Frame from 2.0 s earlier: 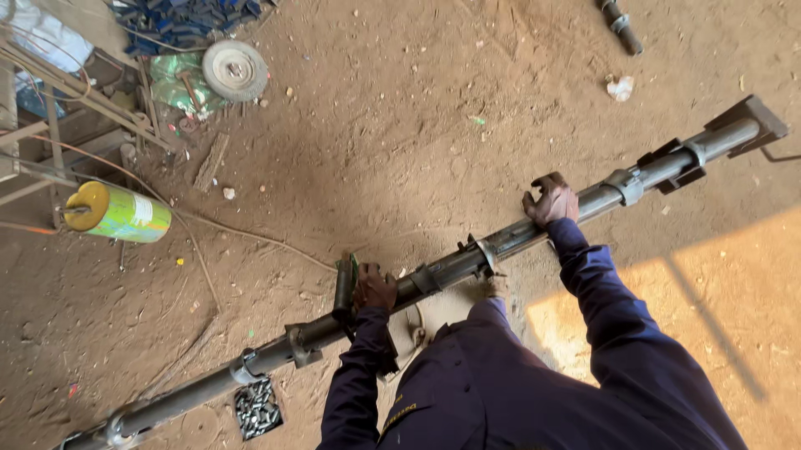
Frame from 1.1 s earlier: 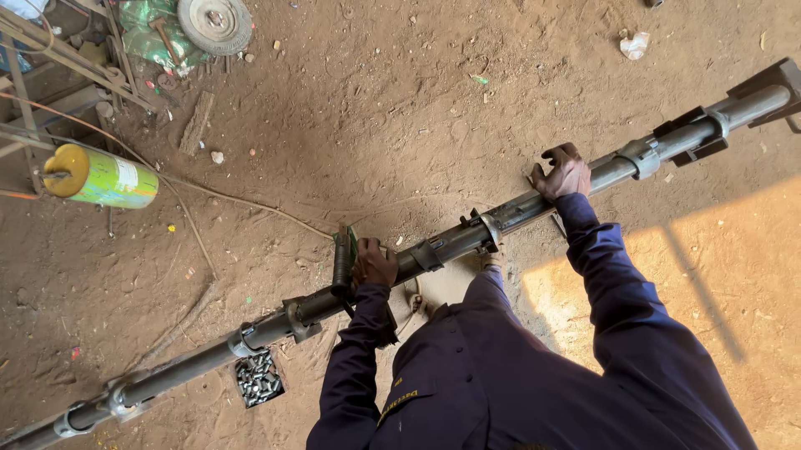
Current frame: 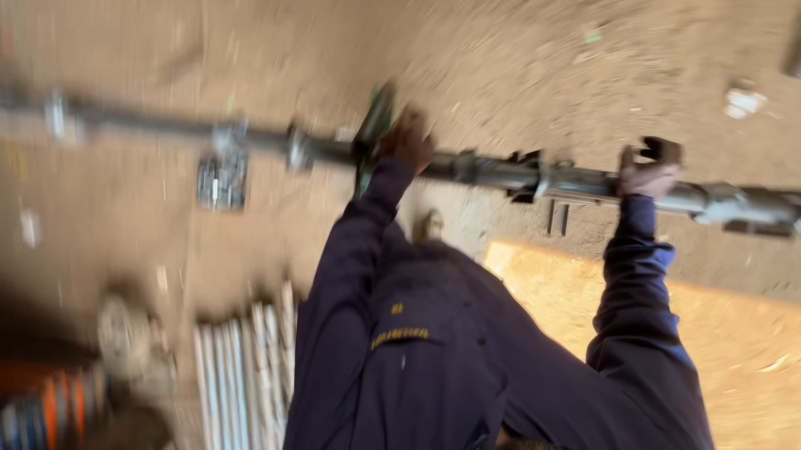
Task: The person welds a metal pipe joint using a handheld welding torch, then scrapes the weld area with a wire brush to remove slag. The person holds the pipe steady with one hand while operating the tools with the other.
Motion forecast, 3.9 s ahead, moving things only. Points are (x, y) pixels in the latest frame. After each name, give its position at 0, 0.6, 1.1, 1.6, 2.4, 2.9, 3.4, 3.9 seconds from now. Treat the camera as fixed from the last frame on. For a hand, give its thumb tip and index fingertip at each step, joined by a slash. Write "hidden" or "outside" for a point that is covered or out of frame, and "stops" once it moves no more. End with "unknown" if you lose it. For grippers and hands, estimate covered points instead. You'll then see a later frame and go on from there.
long steel pipe with clamps and brackets: (444, 166) (378, 153) (373, 148) (372, 148) (368, 150) (362, 151) (368, 151) (376, 153)
left hand: (434, 129)/(427, 114) (351, 121)/(350, 100) (230, 77)/(214, 63) (218, 87)/(205, 78) (219, 88)/(205, 78) (222, 87)/(209, 77) (238, 91)/(226, 79) (238, 91)/(224, 75)
right hand: (630, 138)/(651, 127) (442, 209)/(456, 189) (357, 259)/(362, 230) (360, 257)/(369, 235) (373, 205)/(389, 174) (415, 121)/(443, 105) (434, 120)/(458, 106) (440, 121)/(464, 108)

